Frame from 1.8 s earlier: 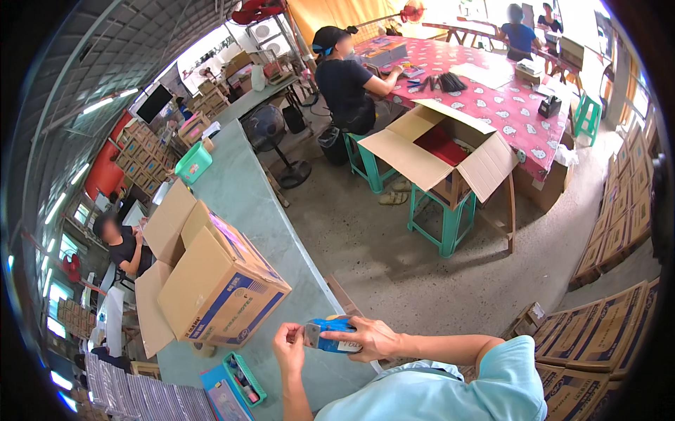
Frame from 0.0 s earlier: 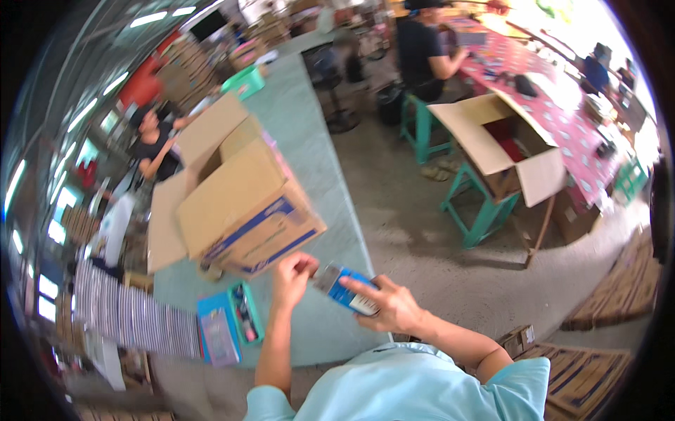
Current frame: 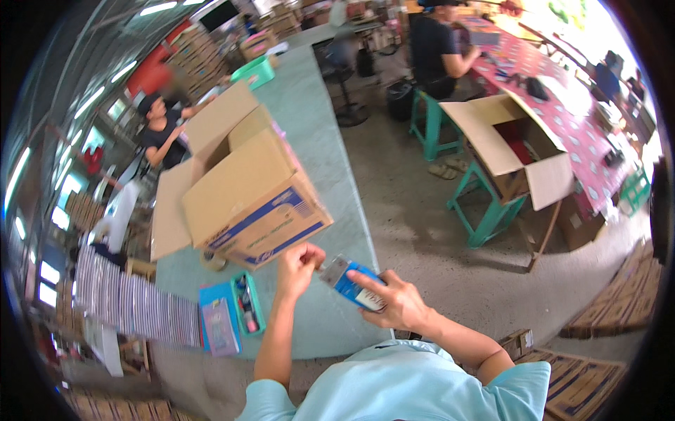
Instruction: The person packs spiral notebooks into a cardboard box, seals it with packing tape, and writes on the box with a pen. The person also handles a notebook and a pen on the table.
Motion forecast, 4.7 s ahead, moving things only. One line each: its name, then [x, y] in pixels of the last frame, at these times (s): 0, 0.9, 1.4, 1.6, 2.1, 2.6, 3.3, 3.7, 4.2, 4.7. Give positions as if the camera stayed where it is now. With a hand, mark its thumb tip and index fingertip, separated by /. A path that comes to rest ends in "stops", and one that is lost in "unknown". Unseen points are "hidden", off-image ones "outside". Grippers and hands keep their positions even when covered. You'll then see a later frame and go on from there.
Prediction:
blue tape dispenser with tape roll: [354, 283] [350, 241] [342, 233] [341, 231] [335, 230] [350, 249] [346, 250] [356, 244] [341, 279] [335, 274]
left hand: [317, 254]/[316, 255] [286, 188]/[279, 175] [292, 184]/[271, 157] [293, 184]/[274, 158] [293, 183]/[271, 154] [320, 225]/[333, 210] [314, 228]/[332, 214] [310, 251]/[323, 226] [263, 203]/[244, 169] [265, 199]/[249, 172]
right hand: [369, 313]/[355, 277] [353, 261]/[350, 228] [344, 251]/[344, 222] [343, 248]/[343, 222] [337, 244]/[338, 221] [333, 241]/[334, 222] [330, 239]/[332, 229] [343, 241]/[344, 227] [342, 301]/[322, 282] [280, 199]/[291, 176]

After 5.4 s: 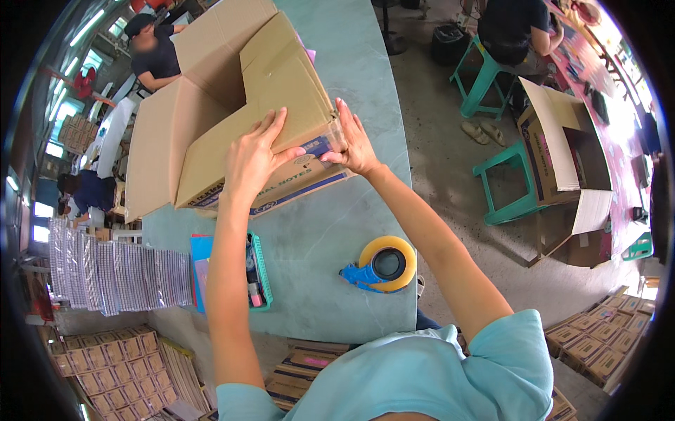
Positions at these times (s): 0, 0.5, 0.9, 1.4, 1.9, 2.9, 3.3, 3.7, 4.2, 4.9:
open cardboard notebook box: [253, 121] [251, 112] [253, 113] [310, 122] [294, 129] [294, 129] [294, 129] [294, 129] [287, 132] [292, 173]
blue tape dispenser with tape roll: [381, 266] [381, 266] [381, 266] [387, 267] [426, 327] [376, 304] [378, 298] [345, 266] [325, 246] [327, 261]
left hand: [302, 151]/[286, 107] [301, 151]/[283, 108] [301, 160]/[289, 116] [249, 212]/[250, 158] [295, 266]/[271, 245] [281, 242]/[273, 223] [287, 262]/[261, 227] [264, 219]/[258, 197] [280, 209]/[239, 177] [283, 208]/[242, 170]
right hand: [319, 164]/[343, 101] [346, 183]/[355, 134] [352, 186]/[361, 148] [388, 288]/[363, 272] [429, 328]/[420, 312] [380, 313]/[377, 277] [381, 310]/[378, 274] [344, 280]/[344, 239] [332, 262]/[327, 224] [341, 258]/[333, 229]

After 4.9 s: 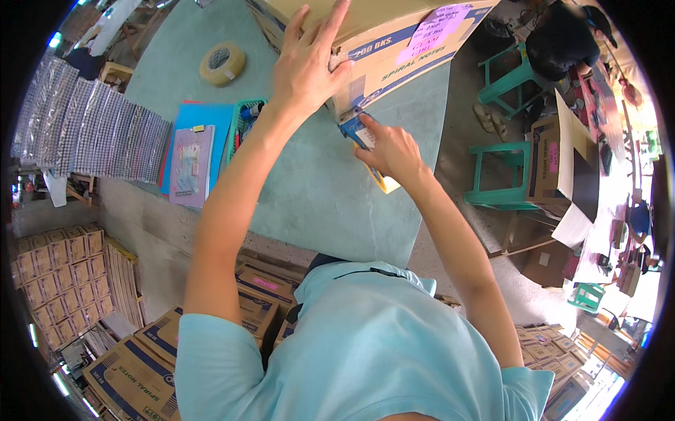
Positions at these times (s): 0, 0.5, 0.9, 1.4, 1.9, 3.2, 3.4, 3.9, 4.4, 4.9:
open cardboard notebook box: [364, 37] [345, 34] [353, 32] [335, 5] [335, 5] [335, 5] [335, 5] [335, 5] [335, 5] outside
blue tape dispenser with tape roll: [363, 139] [360, 144] [384, 187] [384, 185] [331, 177] [231, 185] [189, 130] [178, 117] stops
small green stationery basket: [245, 126] [245, 126] [245, 126] [245, 126] [245, 126] [245, 126] [245, 126] [254, 149] [194, 188] [181, 174]
left hand: [348, 59]/outside [362, 75]/[321, 37] [368, 117]/[304, 81] [369, 134]/[332, 103] [245, 54]/[249, 57] [51, 183]/[78, 190] [115, 187]/[132, 199] [155, 182]/[154, 196] [136, 168]/[141, 178] [136, 127]/[142, 139]
right hand: [366, 150]/[365, 119] [362, 168]/[364, 141] [375, 224]/[384, 187] [374, 225]/[384, 184] [436, 39]/[462, 10] [261, 219]/[271, 190] [199, 154]/[206, 132] [278, 171]/[293, 156] [221, 195]/[223, 182] outside

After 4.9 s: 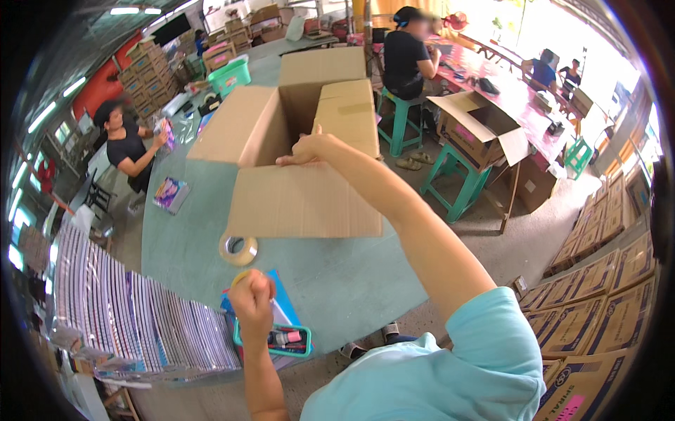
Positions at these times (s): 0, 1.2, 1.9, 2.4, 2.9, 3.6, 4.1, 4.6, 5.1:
open cardboard notebook box: [306, 142] [358, 202] [364, 204] stops
blue tape dispenser with tape roll: [236, 289] [236, 289] [236, 289] [236, 289] [236, 289] [239, 301] [238, 323] [307, 357] [308, 352]
red sheet: [295, 157] [295, 157] [371, 226] [394, 213] [270, 139] [263, 274] stops
left hand: [258, 279]/[262, 291] [353, 308]/[330, 304] [290, 368]/[286, 367] [319, 349]/[322, 351] [282, 352]/[285, 357] [260, 366]/[262, 361] [235, 333]/[240, 321] [271, 316]/[277, 321] [235, 324]/[236, 324]
right hand: [280, 159]/[294, 150] [464, 239]/[461, 224] [368, 223]/[347, 189] [380, 191]/[370, 183] [304, 222]/[311, 201] [254, 315]/[232, 301] [269, 341]/[236, 315] [335, 376]/[313, 355] [320, 361]/[312, 347]

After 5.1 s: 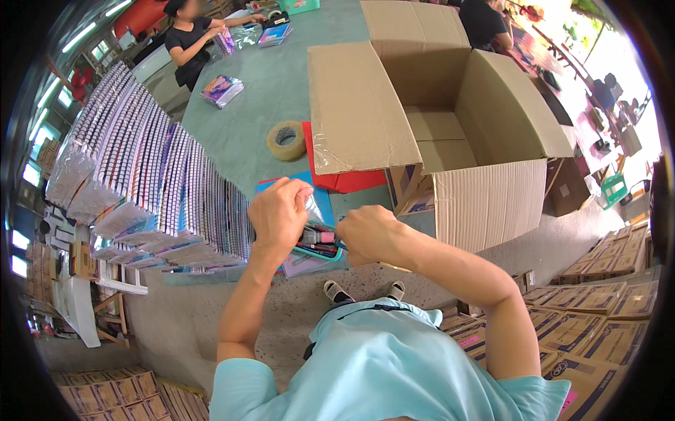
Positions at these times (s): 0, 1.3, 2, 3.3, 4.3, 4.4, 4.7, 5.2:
open cardboard notebook box: [438, 132] [438, 132] [438, 132] [487, 130] [478, 132] [477, 131] [475, 132] [472, 131]
blue tape dispenser with tape roll: [353, 244] [372, 210] stops
left hand: [294, 184]/[295, 184] [372, 207]/[372, 206] [428, 166]/[425, 161] [469, 196]/[506, 170] [476, 172]/[469, 169] [475, 171]/[468, 169] [471, 172]/[463, 169] [466, 183]/[468, 175]
right hand: [361, 259]/[356, 244] [396, 248]/[400, 244] [438, 221]/[442, 217] [453, 219]/[461, 218] [472, 202]/[481, 204] [473, 200]/[482, 201] [471, 188]/[481, 189] [470, 185]/[478, 185]

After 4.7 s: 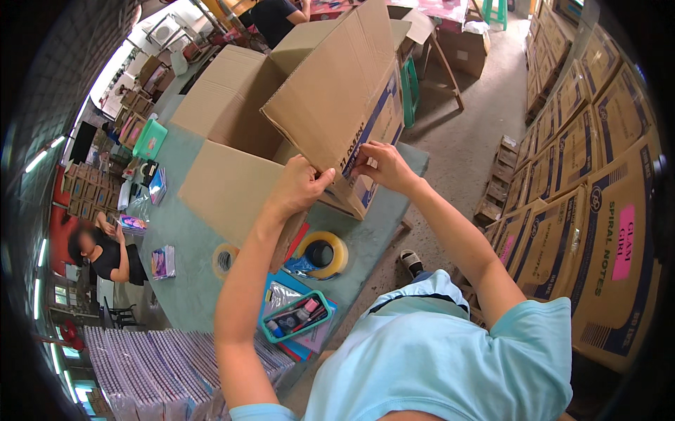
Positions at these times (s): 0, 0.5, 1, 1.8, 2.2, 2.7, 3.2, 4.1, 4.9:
open cardboard notebook box: [311, 132] [309, 134] [301, 132] [304, 142] [297, 148] [309, 143] stops
left hand: [333, 171]/[327, 174] [338, 183]/[335, 174] [337, 158]/[332, 155] [357, 180]/[351, 144] [339, 204]/[324, 175] [207, 276]/[234, 215] [204, 317]/[226, 242] [260, 380]/[264, 353] [289, 363]/[291, 346]
right hand: [355, 173]/[363, 164] [353, 171]/[357, 164] [344, 210]/[373, 168] [431, 172]/[471, 150] [394, 139]/[358, 112] [300, 158]/[277, 154] [240, 237]/[224, 244] [310, 297]/[310, 290] [297, 293]/[284, 287]

